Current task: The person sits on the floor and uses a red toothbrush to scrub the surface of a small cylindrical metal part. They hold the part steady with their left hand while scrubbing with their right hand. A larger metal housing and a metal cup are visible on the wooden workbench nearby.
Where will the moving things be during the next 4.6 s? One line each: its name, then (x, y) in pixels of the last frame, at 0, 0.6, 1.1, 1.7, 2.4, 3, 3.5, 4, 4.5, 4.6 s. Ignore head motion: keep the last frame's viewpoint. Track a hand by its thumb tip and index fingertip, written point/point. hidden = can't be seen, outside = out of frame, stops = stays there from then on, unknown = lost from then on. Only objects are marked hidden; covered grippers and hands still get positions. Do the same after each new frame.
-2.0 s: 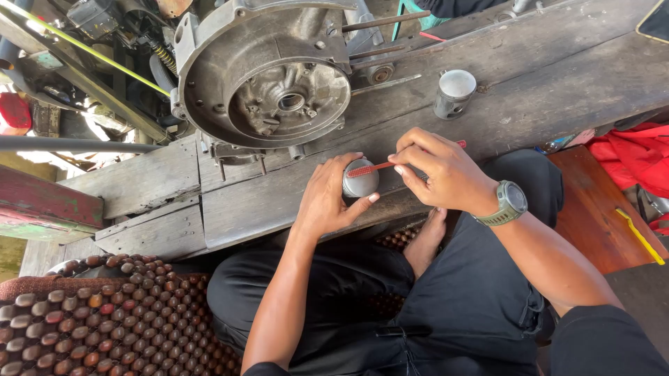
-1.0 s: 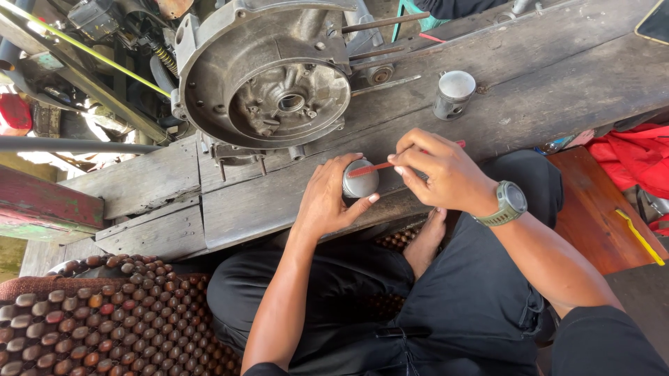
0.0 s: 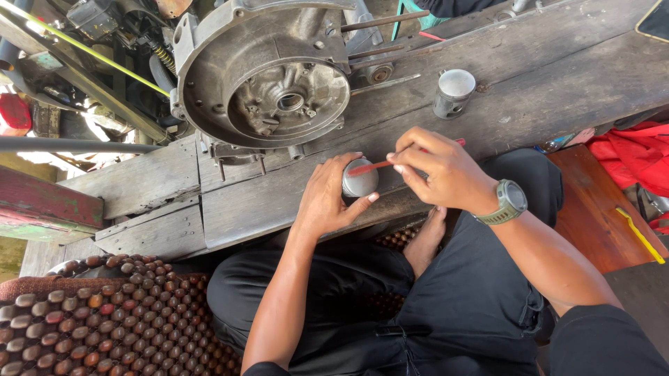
red toothbrush: (390, 163) (378, 181) (389, 164) (379, 177) (382, 173) (384, 168) (381, 169) (378, 172) (382, 167) (378, 175)
right hand: (399, 164)/(402, 172) (389, 178)/(391, 185) (397, 166)/(400, 174) (390, 177)/(392, 183) (393, 173)/(393, 180) (393, 169)/(393, 176) (389, 169)/(385, 173) (386, 172)/(384, 178) (387, 170)/(386, 173) (386, 175)/(383, 180)

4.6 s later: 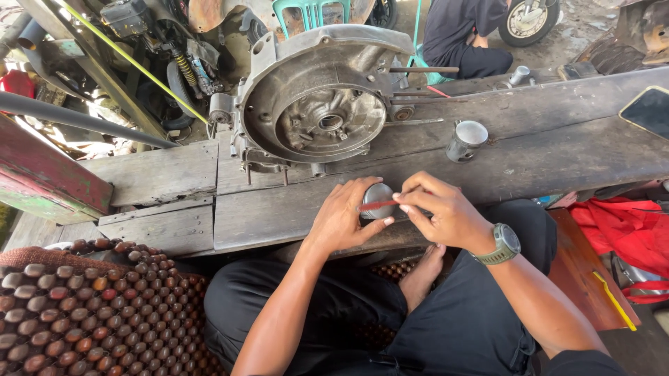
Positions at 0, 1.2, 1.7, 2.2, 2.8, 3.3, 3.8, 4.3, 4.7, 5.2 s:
red toothbrush: (398, 202) (409, 187) (394, 203) (409, 188) (399, 200) stops
right hand: (405, 202)/(403, 206) (416, 191)/(412, 195) (405, 203)/(401, 210) (416, 191)/(415, 197) (407, 201)/(407, 208) stops

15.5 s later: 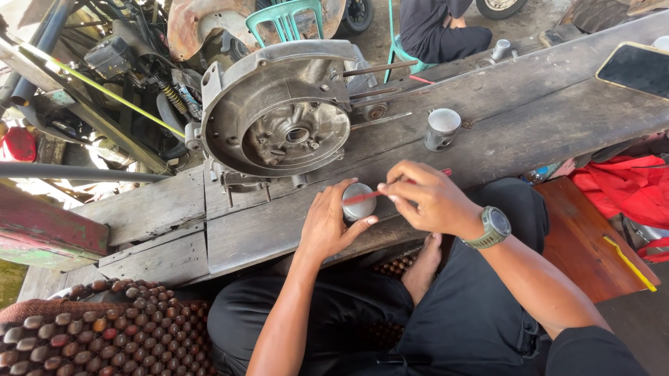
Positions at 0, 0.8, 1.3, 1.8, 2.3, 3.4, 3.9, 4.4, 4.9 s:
red toothbrush: (383, 192) (389, 186) (377, 201) (384, 190) (381, 194) (383, 193) (375, 204) (385, 189) (379, 195)
right hand: (391, 192)/(391, 198) (398, 187)/(397, 193) (386, 200)/(386, 208) (391, 191)/(392, 197) (389, 196)/(390, 203) (390, 194)/(389, 199) (384, 204)/(383, 210) (393, 191)/(392, 195) (387, 197)/(387, 203)

